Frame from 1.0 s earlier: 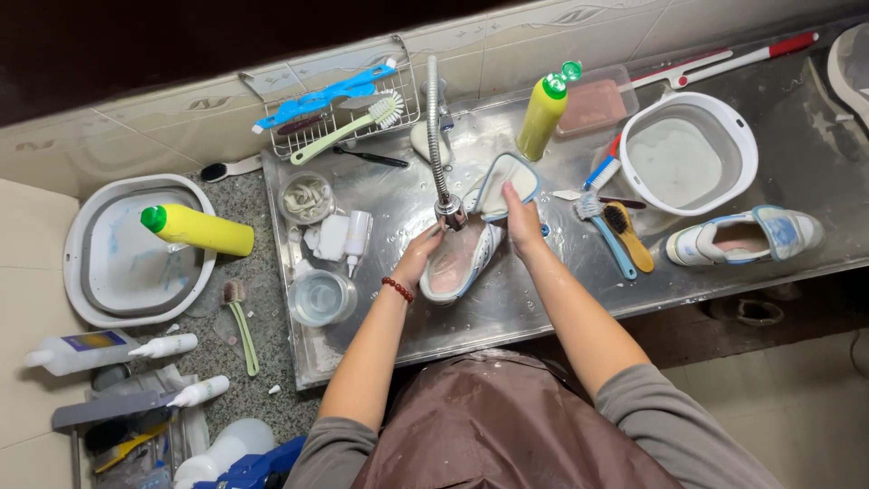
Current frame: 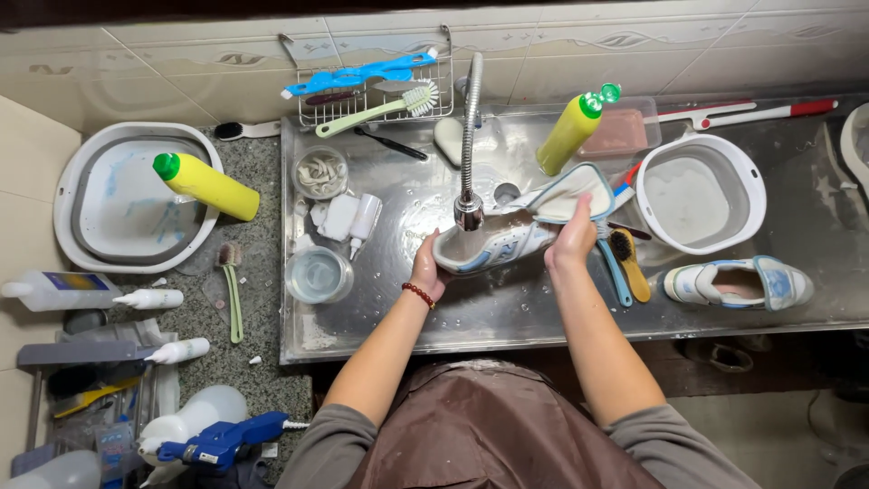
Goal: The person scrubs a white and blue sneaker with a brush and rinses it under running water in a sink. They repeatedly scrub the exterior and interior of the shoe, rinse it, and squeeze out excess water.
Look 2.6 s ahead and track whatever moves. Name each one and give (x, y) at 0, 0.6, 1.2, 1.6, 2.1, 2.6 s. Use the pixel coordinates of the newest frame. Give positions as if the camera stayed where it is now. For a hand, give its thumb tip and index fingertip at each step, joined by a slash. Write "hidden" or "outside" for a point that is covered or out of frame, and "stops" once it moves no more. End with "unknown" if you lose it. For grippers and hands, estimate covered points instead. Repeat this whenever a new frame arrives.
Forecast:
white and blue sneaker: (516, 234) (527, 228) (533, 233) (513, 237) (461, 240) (435, 275)
left hand: (432, 227)/(455, 228) (456, 240)/(458, 237) (463, 245)/(463, 249) (453, 228)/(469, 235) (428, 232)/(469, 255) (401, 266)/(431, 294)
right hand: (588, 193)/(563, 188) (581, 198)/(578, 186) (609, 194)/(593, 184) (580, 188)/(561, 182) (501, 183)/(500, 176) (495, 208)/(461, 205)

